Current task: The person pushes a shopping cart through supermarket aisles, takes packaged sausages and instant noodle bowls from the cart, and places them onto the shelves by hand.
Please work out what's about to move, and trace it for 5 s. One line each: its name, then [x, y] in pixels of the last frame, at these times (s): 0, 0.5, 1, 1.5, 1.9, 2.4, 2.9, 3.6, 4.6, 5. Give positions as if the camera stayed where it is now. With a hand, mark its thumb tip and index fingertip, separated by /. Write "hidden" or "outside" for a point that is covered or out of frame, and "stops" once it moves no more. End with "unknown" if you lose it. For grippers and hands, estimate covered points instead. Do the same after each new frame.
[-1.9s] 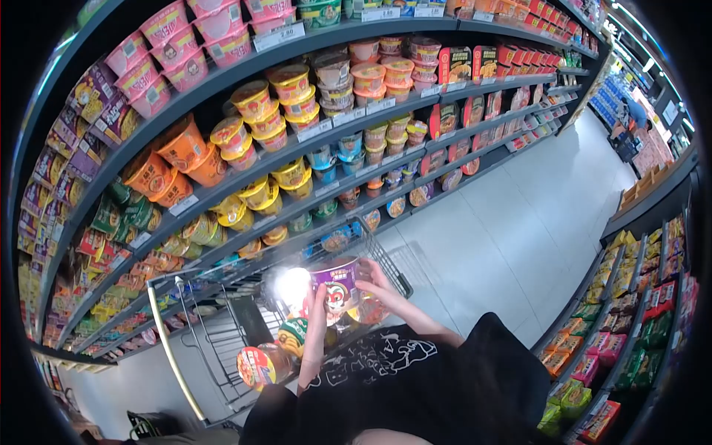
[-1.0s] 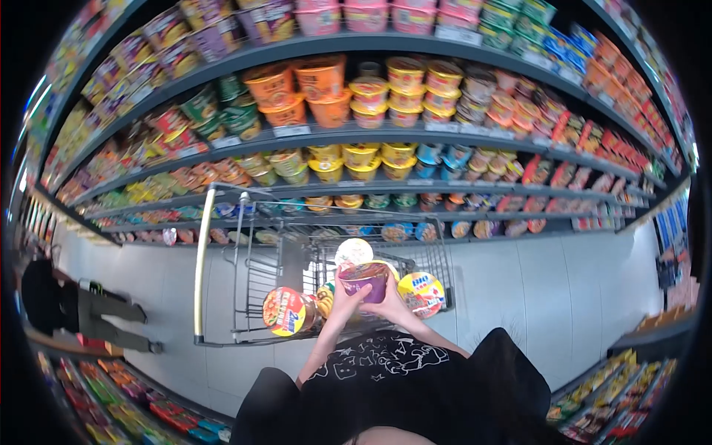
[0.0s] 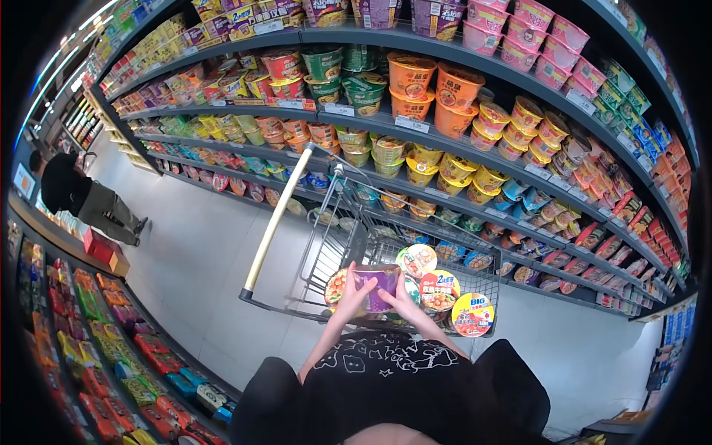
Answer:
purple instant noodle cup: [376, 288] [363, 288] [350, 291] [363, 290] [381, 289] [415, 293] [445, 305] [494, 306] [493, 282] [470, 287]
left hand: [376, 280]/[355, 262] [355, 278]/[336, 262] [336, 281]/[324, 267] [362, 286]/[336, 263] [379, 281]/[361, 258] [413, 286]/[409, 262] [447, 285]/[448, 275] [496, 323]/[496, 301] [486, 270]/[486, 271] [474, 285]/[470, 285]
right hand: [377, 292]/[396, 265] [361, 289]/[376, 269] [354, 287]/[357, 277] [370, 285]/[375, 274] [393, 284]/[399, 275] [433, 294]/[437, 284] [467, 309]/[469, 301] [519, 314]/[515, 311] [495, 298]/[523, 285] [464, 302]/[502, 288]

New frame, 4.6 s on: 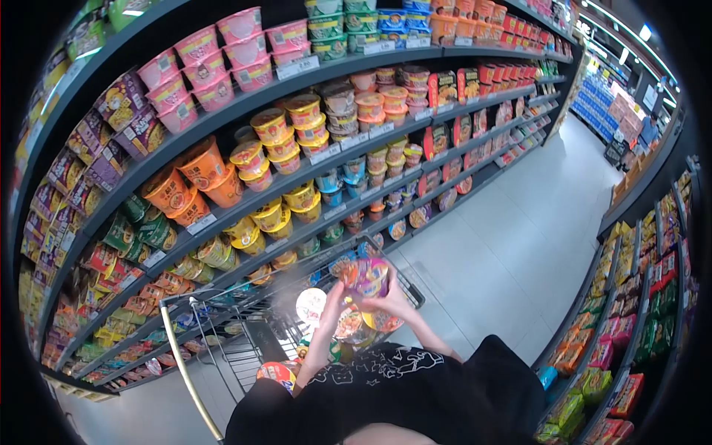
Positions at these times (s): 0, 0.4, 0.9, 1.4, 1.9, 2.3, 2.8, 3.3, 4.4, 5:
purple instant noodle cup: [365, 278] [354, 297] [340, 311] [347, 329] [277, 318] [300, 340] [296, 340] [280, 348] [303, 342] [295, 338]
left hand: [340, 284]/[348, 279] [345, 301]/[348, 299] [336, 320]/[328, 312] [339, 335]/[322, 326] [274, 319]/[264, 318] [296, 341]/[292, 337] [283, 327]/[278, 326] [239, 396]/[226, 392] [259, 358]/[252, 346] [284, 325]/[287, 326]
right hand: [364, 300]/[384, 261] [351, 321]/[372, 279] [347, 320]/[347, 289] [341, 320]/[340, 319] [358, 306]/[363, 285] [399, 314]/[409, 309] [406, 317]/[414, 315] [364, 362]/[359, 360] [309, 333]/[311, 334] [308, 333]/[308, 334]

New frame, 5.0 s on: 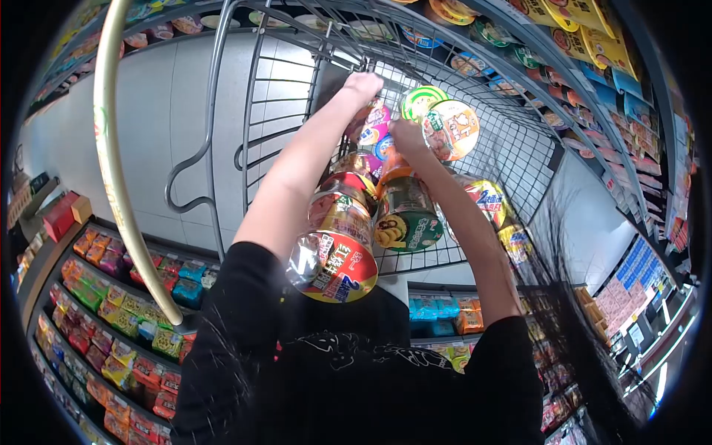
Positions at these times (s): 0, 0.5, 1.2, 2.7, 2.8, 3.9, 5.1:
purple instant noodle cup: [370, 122] [388, 74] [399, 78] stops
blue instant noodle cup: [385, 147] [402, 94] [464, 139] [503, 320] [496, 304] [574, 320] [594, 301]
left hand: [371, 92]/[371, 94] [378, 64]/[376, 57] [383, 141]/[380, 135] [511, 278]/[501, 255] [519, 278]/[507, 256] [555, 342]/[588, 294] [571, 316]/[622, 303]
right hand: [395, 134]/[393, 133] [430, 119]/[433, 106] [479, 145]/[490, 144] [535, 342]/[557, 291] [544, 346]/[573, 296] unknown

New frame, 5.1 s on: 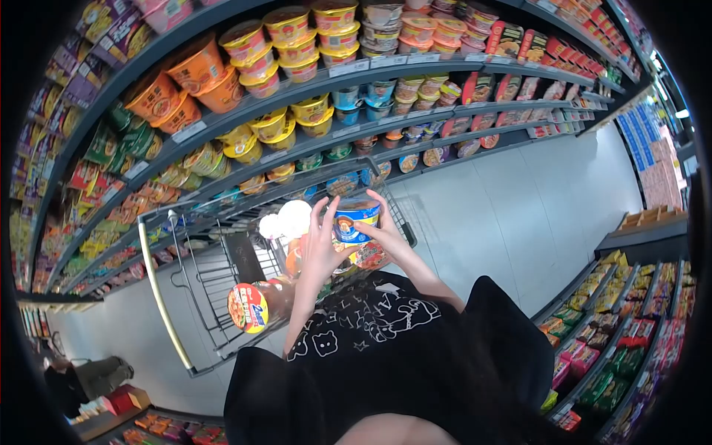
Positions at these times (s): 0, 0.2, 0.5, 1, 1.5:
blue instant noodle cup: [356, 221] [367, 222] [384, 203] outside outside
left hand: [354, 247]/[335, 198] [355, 241]/[345, 202] [361, 230]/[351, 194] [342, 222]/[333, 196] [318, 235]/[311, 220]
right hand: [357, 226]/[369, 192] [370, 224]/[382, 193] [381, 212]/[403, 177] outside outside

